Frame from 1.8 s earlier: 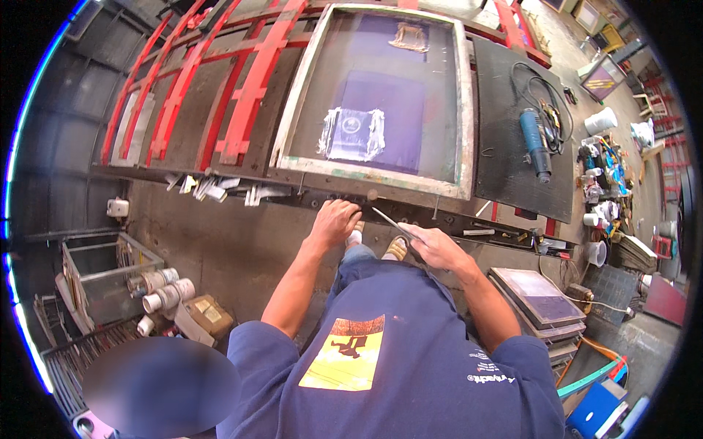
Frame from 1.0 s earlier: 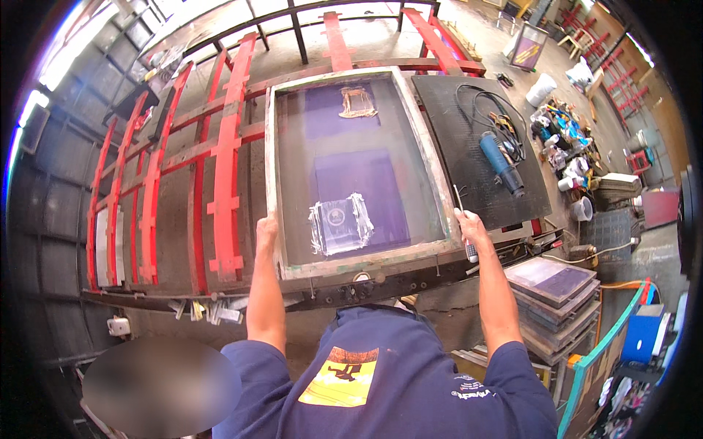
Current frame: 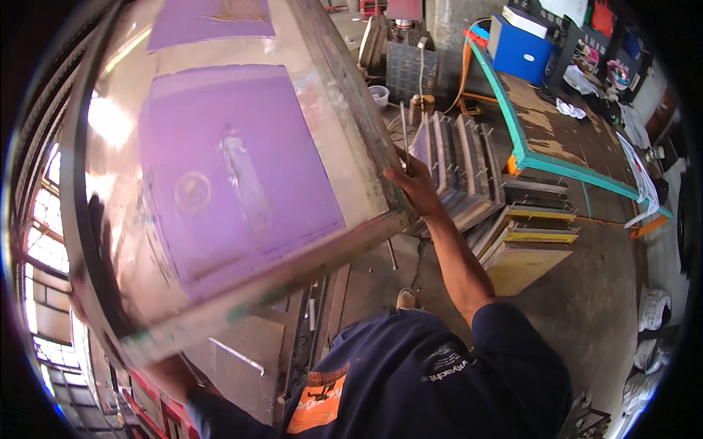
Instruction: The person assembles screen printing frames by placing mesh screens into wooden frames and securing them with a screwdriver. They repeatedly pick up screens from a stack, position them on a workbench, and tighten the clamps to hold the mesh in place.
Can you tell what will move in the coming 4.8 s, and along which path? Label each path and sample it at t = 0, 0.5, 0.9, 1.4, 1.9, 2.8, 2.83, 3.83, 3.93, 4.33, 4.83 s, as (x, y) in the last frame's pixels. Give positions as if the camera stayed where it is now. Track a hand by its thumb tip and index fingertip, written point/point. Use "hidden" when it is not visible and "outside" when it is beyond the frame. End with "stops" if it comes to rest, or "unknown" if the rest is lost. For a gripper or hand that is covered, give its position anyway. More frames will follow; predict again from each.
wooden screen with two purple patches: (225, 143) (352, 109) (373, 123) (401, 144) (419, 148) (425, 143) (425, 141) (444, 170) stops
screwdriver with patterned handle: (406, 154) (434, 213) (420, 193) (407, 186) (430, 186) (434, 304) (431, 308) hidden hidden hidden hidden
left hand: (98, 242)/(103, 230) (283, 34)/(295, 37) (348, 69)/(352, 69) (395, 86)/(401, 98) (404, 93)/(407, 104) (404, 174)/(396, 181) (408, 169)/(400, 175) (387, 215)/(383, 220) (389, 219)/(385, 223) (391, 219)/(387, 221) (394, 227)/(393, 229)
right hand: (386, 167)/(383, 153) (422, 181)/(415, 188) (405, 174)/(407, 184) (404, 171)/(399, 182) (434, 173)/(429, 178) (446, 279)/(440, 286) (443, 285)/(438, 291) (454, 266)/(458, 272) (462, 276)/(466, 280) (484, 304)/(489, 300) (476, 305)/(484, 305)

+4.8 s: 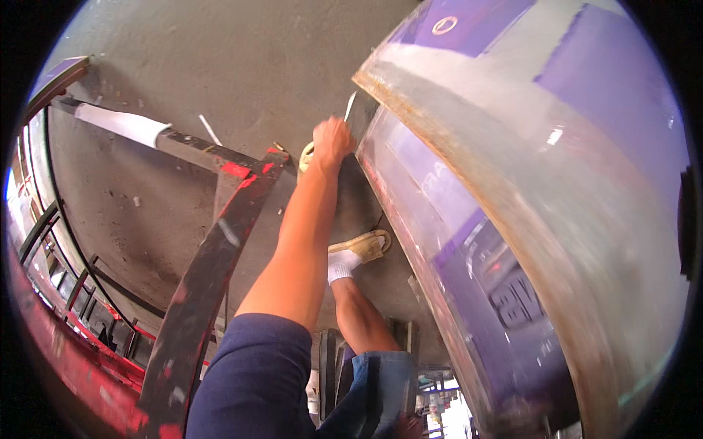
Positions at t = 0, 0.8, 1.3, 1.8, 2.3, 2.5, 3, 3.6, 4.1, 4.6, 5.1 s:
wooden screen with green mesh and yellow border: (387, 400) (387, 400) (387, 400) (387, 400) (387, 400) (387, 400) (387, 402) (404, 401) outside outside hidden
right hand: (394, 417)/(405, 410) outside outside outside outside outside outside outside outside outside outside

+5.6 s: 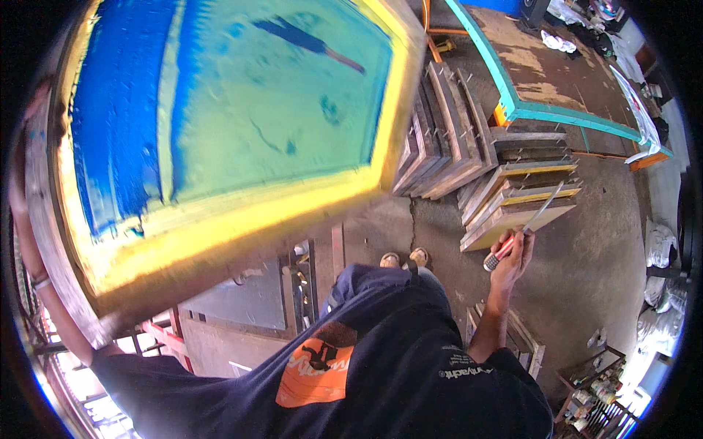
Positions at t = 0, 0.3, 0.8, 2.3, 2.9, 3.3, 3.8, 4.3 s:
wooden screen with green mesh and yellow border: (231, 121) (235, 69) (320, 69) (363, 119) stops
wooden screen with purple patch and orange lettering: (508, 376) (508, 376) (508, 376) (508, 376) (513, 380) (503, 371) (570, 341) (653, 307)
screwdriver with patterned handle: (518, 234) (533, 237) (520, 228) (464, 325) (427, 391) (441, 384) (520, 378) (518, 300)
left hand: (86, 174)/(90, 151) (130, 31)/(140, 26) (313, 51)/(300, 51) (473, 121)/(475, 120) (527, 378)/(536, 373) (513, 380)/(521, 380) (586, 345)/(592, 341) (668, 300)/(673, 284)
right hand: (524, 236)/(517, 233) (538, 230)/(532, 227) (523, 225)/(516, 226) (456, 327)/(449, 326) (428, 389)/(426, 383) (444, 389)/(443, 381) (526, 373)/(519, 370) (539, 299)/(528, 281)

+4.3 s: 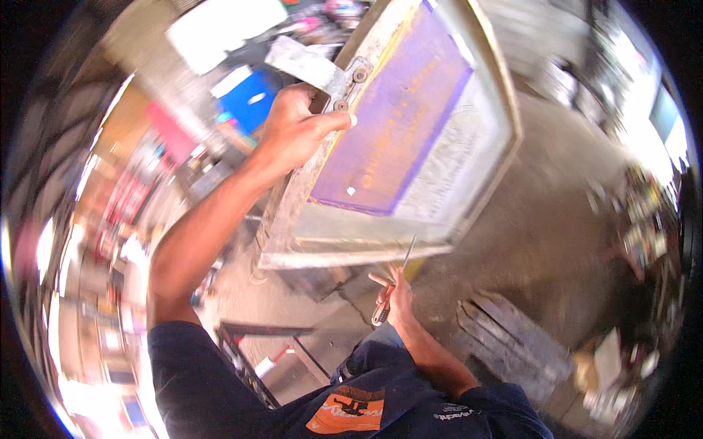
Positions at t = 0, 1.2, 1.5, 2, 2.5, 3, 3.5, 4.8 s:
wooden screen with purple patch and orange lettering: (401, 137) hidden outside outside outside stops
screwdriver with patterned handle: (391, 288) (168, 414) (171, 424) (193, 438) outside outside outside outside
right hand: (403, 268)/(388, 268) (168, 425)/(172, 430) (175, 437)/(176, 431) outside outside outside outside outside

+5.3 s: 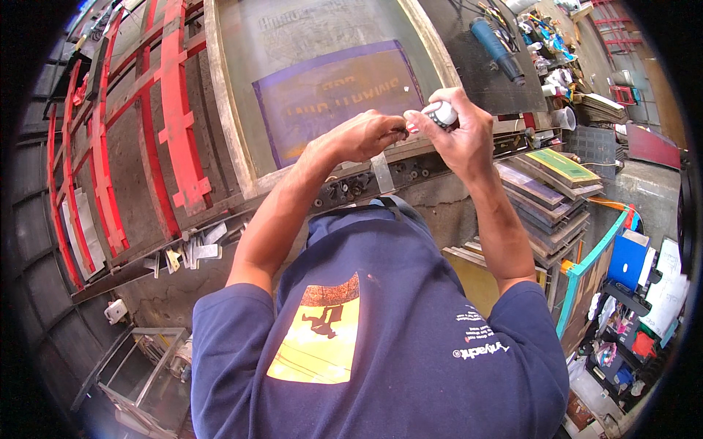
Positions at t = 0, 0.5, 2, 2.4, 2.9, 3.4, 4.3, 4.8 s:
screwdriver with patterned handle: (432, 117) (411, 128) (424, 130) (430, 132) (426, 118) hidden hidden hidden
left hand: (402, 138)/(402, 133) (402, 149)/(411, 129) (406, 153)/(409, 137) (411, 155)/(411, 139) (417, 146)/(414, 128) (404, 154)/(403, 143) (387, 138)/(380, 133) (393, 148)/(390, 127)
right hand: (408, 118)/(429, 100) (402, 141)/(418, 118) (391, 132)/(413, 139) (399, 128)/(416, 139) (407, 98)/(421, 110) (391, 133)/(408, 144) (369, 100)/(387, 111) (371, 147)/(384, 140)

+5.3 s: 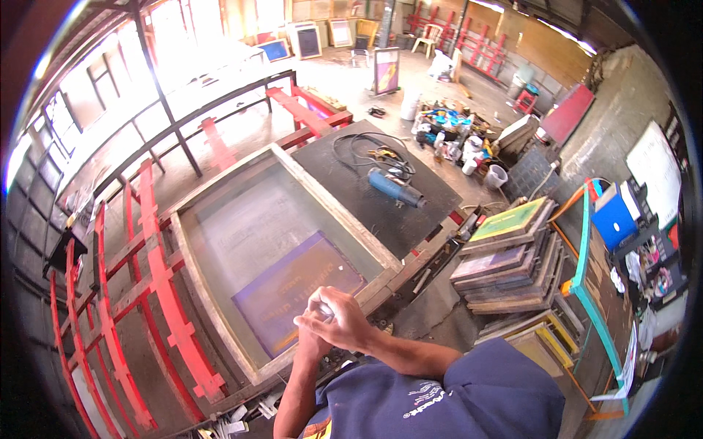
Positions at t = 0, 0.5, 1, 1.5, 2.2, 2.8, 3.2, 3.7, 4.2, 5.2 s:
screwdriver with patterned handle: (323, 312) (325, 312) (326, 297) (336, 303) (341, 295) (330, 308) (327, 302) (334, 285) (340, 286) (364, 288)
left hand: (338, 319)/(334, 312) (348, 318)/(345, 309) (345, 311)/(343, 301) (350, 304)/(339, 293) (350, 309)/(337, 297) (335, 303)/(324, 304) (328, 303)/(317, 299) (337, 301)/(322, 291) (335, 325)/(325, 315) (334, 314)/(329, 316)
right hand: (301, 319)/(314, 310) (314, 323)/(324, 320) (313, 308)/(320, 310) (330, 310)/(321, 288) (342, 308)/(333, 289) (332, 321)/(319, 300) (327, 312)/(316, 295) (333, 296)/(319, 280) (337, 292)/(322, 274) (358, 301)/(353, 295)

